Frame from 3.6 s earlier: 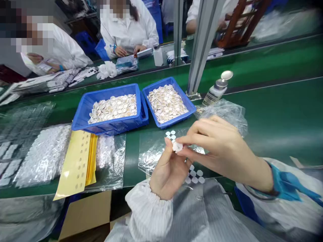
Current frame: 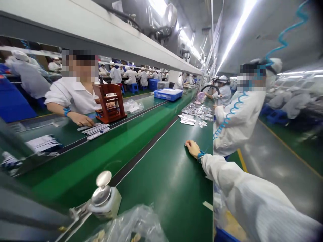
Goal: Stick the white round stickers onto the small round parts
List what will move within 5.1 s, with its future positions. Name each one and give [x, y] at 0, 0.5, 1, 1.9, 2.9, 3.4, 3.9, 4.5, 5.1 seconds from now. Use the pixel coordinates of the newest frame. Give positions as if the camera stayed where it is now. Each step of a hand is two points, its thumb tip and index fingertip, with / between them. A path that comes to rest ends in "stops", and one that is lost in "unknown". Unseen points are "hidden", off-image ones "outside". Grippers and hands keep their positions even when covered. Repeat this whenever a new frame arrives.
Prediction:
clear sheet of white round stickers: hidden hidden hidden hidden outside outside outside outside [201, 234]
crumpled clear plastic bag of scraps: [132, 227] [132, 227] [132, 227] hidden [191, 161] stops
solvent bottle with flip lid: [105, 201] [105, 201] [105, 201] [105, 201] [141, 163] stops
small round white part: [186, 145] hidden hidden hidden hidden hidden hidden hidden [204, 138]
right hand: [183, 144]/[185, 142] [193, 137]/[195, 135] unknown

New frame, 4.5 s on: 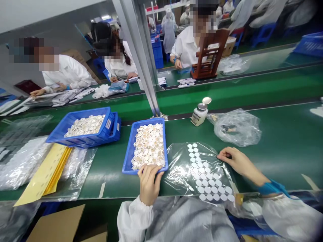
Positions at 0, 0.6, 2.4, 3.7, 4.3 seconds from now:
small blue tray of round parts: [147, 146] [163, 141] [190, 118] stops
clear sheet of white round stickers: [200, 171] [199, 161] stops
solvent bottle with flip lid: [199, 114] [200, 114] [229, 109] [225, 111] [225, 111]
left hand: [160, 171]/[163, 169] [179, 166]/[174, 159] [176, 144]/[179, 139] [164, 145]/[162, 142] [191, 123]/[189, 120]
right hand: [216, 154]/[219, 159] [193, 121]/[205, 106] [222, 109]/[235, 99] [223, 139]/[227, 145] [212, 137]/[211, 141]

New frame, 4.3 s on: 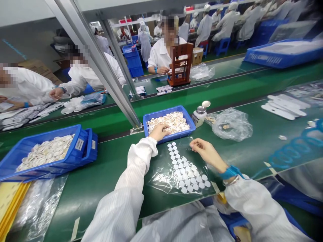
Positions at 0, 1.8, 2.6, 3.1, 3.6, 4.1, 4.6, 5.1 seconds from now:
crumpled clear plastic bag of scraps: [231, 125] [220, 147] [207, 152] [210, 132] [211, 130] [215, 133] [215, 133] [226, 122]
small round white part: hidden [162, 193] hidden hidden hidden [179, 162] [180, 167] [162, 177]
left hand: [171, 132]/[170, 129] [160, 188]/[160, 187] [183, 169]/[194, 166] unknown
right hand: [190, 144]/[191, 147] [231, 141]/[236, 140] [219, 140]/[212, 136] [219, 121]/[219, 122] [215, 117]/[219, 113] [182, 164]/[180, 157] [197, 149]/[202, 137] [224, 133]/[225, 132]

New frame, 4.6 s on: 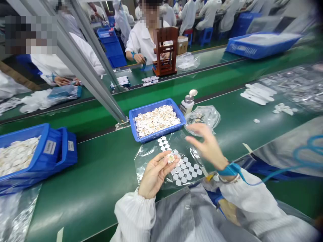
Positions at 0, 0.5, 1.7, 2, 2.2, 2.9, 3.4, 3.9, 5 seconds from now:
crumpled clear plastic bag of scraps: [203, 119] [212, 109] [116, 139] stops
small round white part: [171, 158] [152, 170] [112, 164] [164, 170] [173, 169] [173, 167] [177, 168] [171, 161] [181, 157]
left hand: [168, 156]/[170, 151] [152, 169]/[154, 164] [112, 163]/[112, 159] [162, 168]/[163, 161] [173, 170]/[172, 162] [176, 169]/[172, 162] [178, 171]/[177, 164] [169, 159]/[170, 155] [181, 157]/[179, 153]
right hand: [186, 138]/[190, 125] [210, 120]/[211, 119] [182, 148]/[181, 151] [172, 169]/[169, 167] [178, 168]/[175, 168] [178, 166]/[179, 169] [181, 166]/[183, 168] [202, 164]/[205, 168] [182, 161]/[180, 155]

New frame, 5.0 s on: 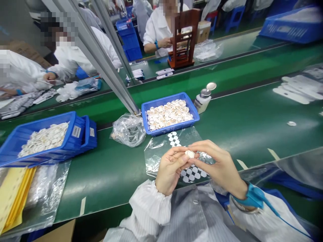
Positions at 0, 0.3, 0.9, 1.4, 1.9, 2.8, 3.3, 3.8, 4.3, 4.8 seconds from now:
small round white part: [190, 154] [196, 147] [191, 131] [173, 145] [162, 150] [161, 149] [165, 140] [164, 145] [162, 145] [172, 152]
white round sticker: hidden hidden hidden hidden hidden hidden [167, 162] [169, 165] [170, 167] [176, 156]
left hand: [190, 155]/[188, 150] [187, 143]/[186, 140] [171, 129]/[180, 130] [171, 142]/[176, 142] [160, 149]/[162, 147] [158, 150]/[160, 147] [161, 140]/[164, 137] [159, 140]/[163, 137] [156, 140]/[160, 136] [169, 148]/[170, 144]
right hand: [190, 159]/[189, 152] [195, 150]/[196, 145] [191, 136]/[188, 129] [174, 149]/[168, 145] [186, 145]/[184, 145] [188, 147]/[189, 149] [172, 166]/[170, 168] [170, 167]/[168, 162] [171, 167]/[172, 165] [176, 158]/[176, 155]

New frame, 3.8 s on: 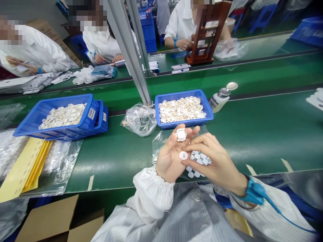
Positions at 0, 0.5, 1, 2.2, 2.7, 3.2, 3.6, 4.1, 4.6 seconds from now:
small round white part: [181, 134] [185, 137] [201, 148] hidden hidden [214, 133] [248, 127] hidden hidden
white round sticker: [183, 155] [194, 158] hidden hidden hidden [214, 133] [248, 127] hidden hidden
left hand: [176, 130]/[181, 127] [172, 130]/[178, 125] [185, 139]/[188, 134] [190, 148]/[190, 139] [194, 149]/[192, 137] [190, 138]/[188, 133] [208, 143]/[204, 136] [170, 123]/[173, 122] [182, 106]/[180, 107]
right hand: [184, 157]/[183, 152] [187, 156]/[190, 154] [196, 147]/[198, 144] [194, 148]/[193, 143] [194, 147]/[193, 142] [191, 146]/[189, 132] [238, 126]/[237, 126] unknown

